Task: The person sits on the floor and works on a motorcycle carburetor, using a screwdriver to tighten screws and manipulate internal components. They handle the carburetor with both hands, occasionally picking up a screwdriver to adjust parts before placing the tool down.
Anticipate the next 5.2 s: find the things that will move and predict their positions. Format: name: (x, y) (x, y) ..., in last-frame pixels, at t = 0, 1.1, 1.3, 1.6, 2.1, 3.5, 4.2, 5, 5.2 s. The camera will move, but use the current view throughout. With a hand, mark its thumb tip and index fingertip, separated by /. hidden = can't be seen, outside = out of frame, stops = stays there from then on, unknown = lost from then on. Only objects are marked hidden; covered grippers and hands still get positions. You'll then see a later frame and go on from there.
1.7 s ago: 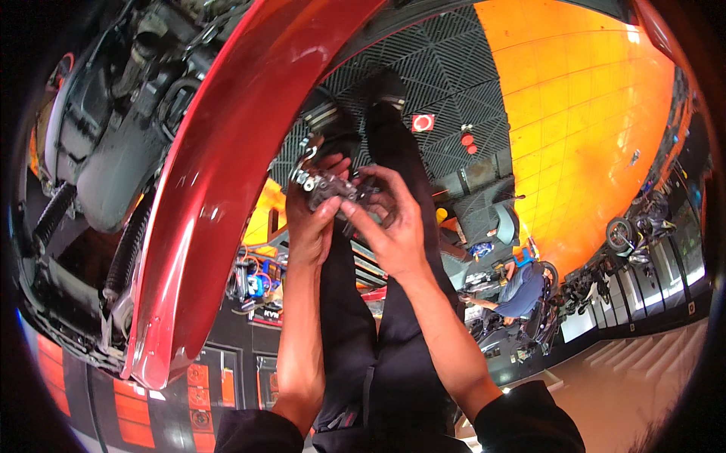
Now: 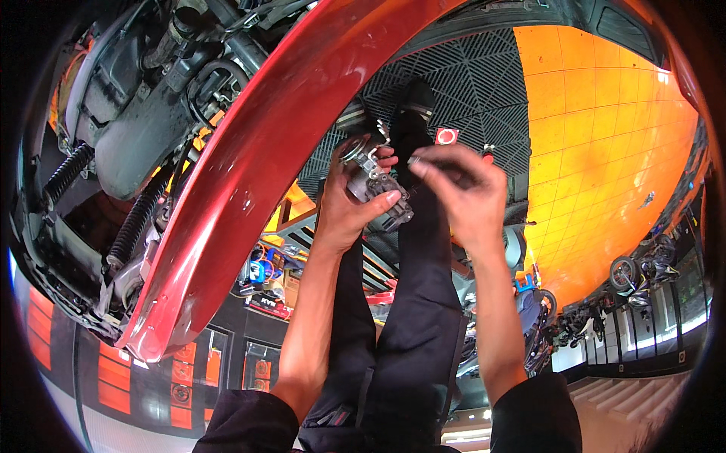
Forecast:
silver metal carburetor: (375, 183) (365, 178) (361, 178) (357, 177) (357, 180) (364, 173) (356, 183) (361, 182) (362, 179)
left hand: (397, 196)/(368, 138) (399, 208)/(353, 140) (398, 208)/(349, 141) (395, 205)/(342, 143) (394, 210)/(345, 143) (394, 208)/(351, 137) (377, 203)/(342, 137) (381, 198)/(351, 141) (383, 191)/(354, 138)
right hand: (422, 164)/(425, 151) (405, 198)/(400, 184) (401, 196)/(400, 184) (395, 197)/(397, 187) (394, 195)/(397, 185) (399, 195)/(404, 187) (486, 62)/(486, 61) outside outside

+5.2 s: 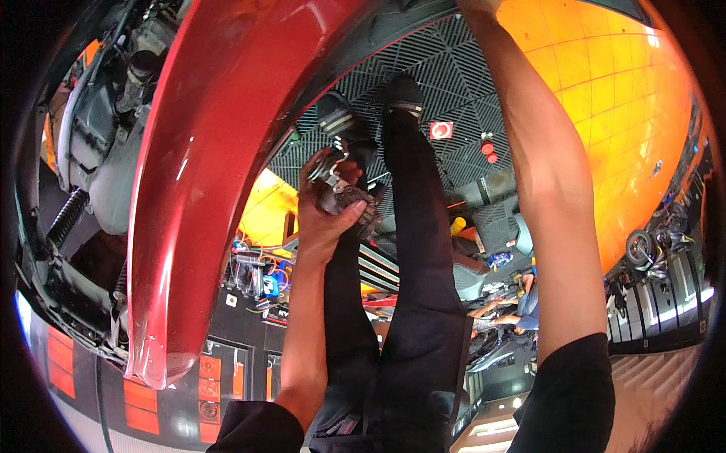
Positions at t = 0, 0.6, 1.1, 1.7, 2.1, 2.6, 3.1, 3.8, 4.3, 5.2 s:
silver metal carburetor: (343, 193) (334, 200) (328, 315) outside hidden hidden outside outside outside hidden
left hand: (365, 202)/(330, 150) (353, 211)/(328, 163) (355, 337)/(309, 267) outside unknown
right hand: outside (422, 145)/(417, 137) (409, 353)/(411, 339) unknown

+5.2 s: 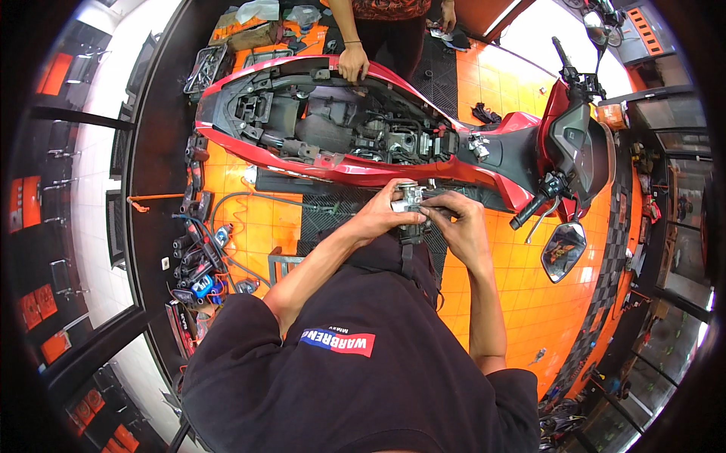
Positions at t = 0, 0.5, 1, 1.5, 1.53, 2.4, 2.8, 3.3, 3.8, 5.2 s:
silver metal carburetor: (411, 207) (416, 219) (399, 257) (404, 234) (402, 231) hidden hidden (362, 247) (361, 241) (347, 221)
left hand: (421, 219)/(418, 184) (427, 231)/(422, 197) (407, 271)/(402, 238) (410, 246)/(412, 222) (408, 243)/(410, 221) (403, 205)/(405, 208) (374, 231)/(387, 231) (371, 240)/(377, 237) (367, 239)/(373, 236) (350, 221)/(357, 216)
right hand: (428, 211)/(428, 202) (432, 224)/(430, 216) (409, 260)/(412, 256) (414, 238)/(415, 236) (411, 235)/(413, 233) (406, 205)/(406, 204) (381, 225)/(383, 221) (370, 255)/(370, 251) (369, 242)/(370, 240) (349, 251)/(352, 254)

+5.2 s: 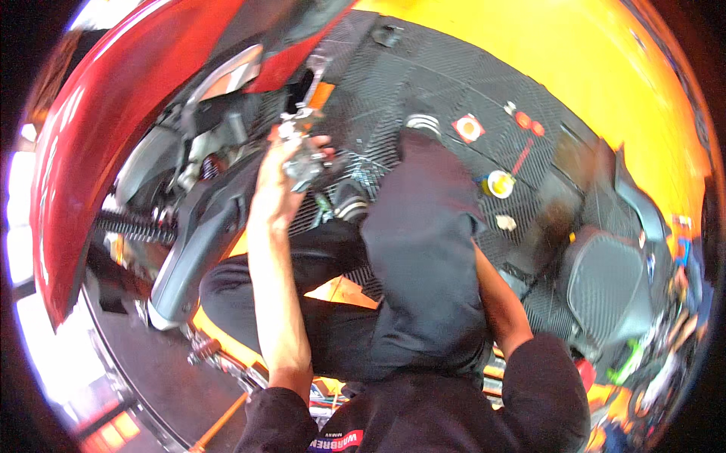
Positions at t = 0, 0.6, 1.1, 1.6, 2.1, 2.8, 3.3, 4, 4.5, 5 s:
silver metal carburetor: (304, 153) (356, 154) (365, 170) (359, 171) (358, 169) (378, 175) (381, 176) (387, 176) stops
green-handled screwdriver: hidden outside (419, 71) (404, 80) (400, 77) (335, 97) (316, 95) (327, 112) (357, 103) (329, 108)
left hand: (293, 140)/(309, 126) (355, 150)/(337, 120) (380, 172)/(347, 137) (371, 171)/(339, 137) (370, 172)/(337, 139) (392, 177)/(361, 143) (394, 178)/(364, 144) (400, 180)/(369, 142) (406, 186)/(373, 143) (406, 185)/(375, 142)

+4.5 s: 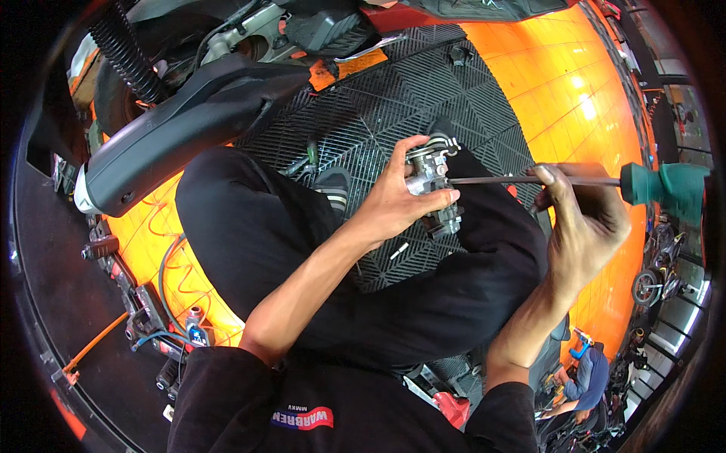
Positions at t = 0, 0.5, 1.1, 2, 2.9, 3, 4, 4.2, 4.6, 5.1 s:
silver metal carburetor: (433, 183) (435, 183) (433, 180) (360, 157) (409, 146) (421, 152) (413, 159) (413, 158) (412, 157) (420, 165)
green-handled screwdriver: (584, 181) (589, 181) (601, 148) (385, 122) (480, 71) (498, 95) (463, 174) (464, 172) (460, 177) (601, 189)
left hand: (455, 199)/(431, 142) (455, 198)/(433, 142) (448, 182)/(421, 144) (369, 144)/(343, 144) (417, 135)/(392, 121) (432, 144)/(400, 120) (445, 162)/(400, 144) (445, 163)/(400, 141) (445, 162)/(398, 141) (443, 157)/(398, 140)
right hand: (545, 173)/(548, 154) (549, 166)/(541, 140) (586, 128)/(564, 111) (379, 126)/(387, 123) (471, 94)/(473, 89) (488, 126)/(488, 119) (450, 190)/(459, 179) (452, 193)/(461, 182) (449, 191)/(457, 181) (581, 186)/(565, 168)

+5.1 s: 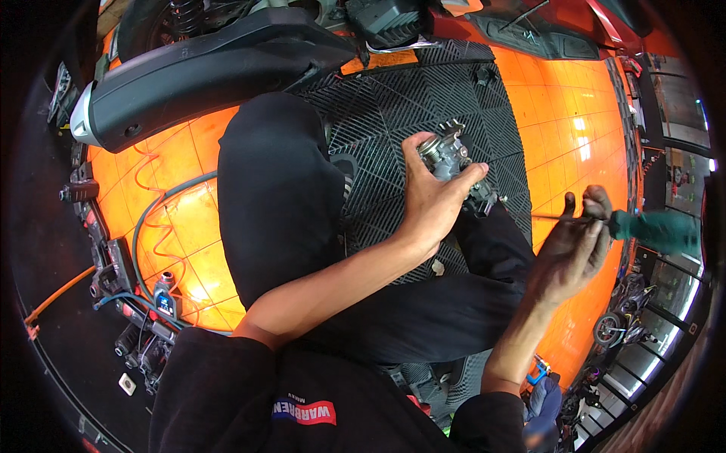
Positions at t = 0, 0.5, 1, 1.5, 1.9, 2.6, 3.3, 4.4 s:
green-handled screwdriver: (613, 224) (599, 235) (593, 223) (592, 220) (587, 220) (595, 215) (592, 214) (595, 240)
right hand: (597, 218)/(586, 201) (644, 258)/(641, 223) (629, 250)/(620, 224) (626, 240)/(614, 217) (619, 220)/(607, 207) (629, 222)/(621, 208) (626, 222)/(620, 207) (622, 248)/(613, 230)

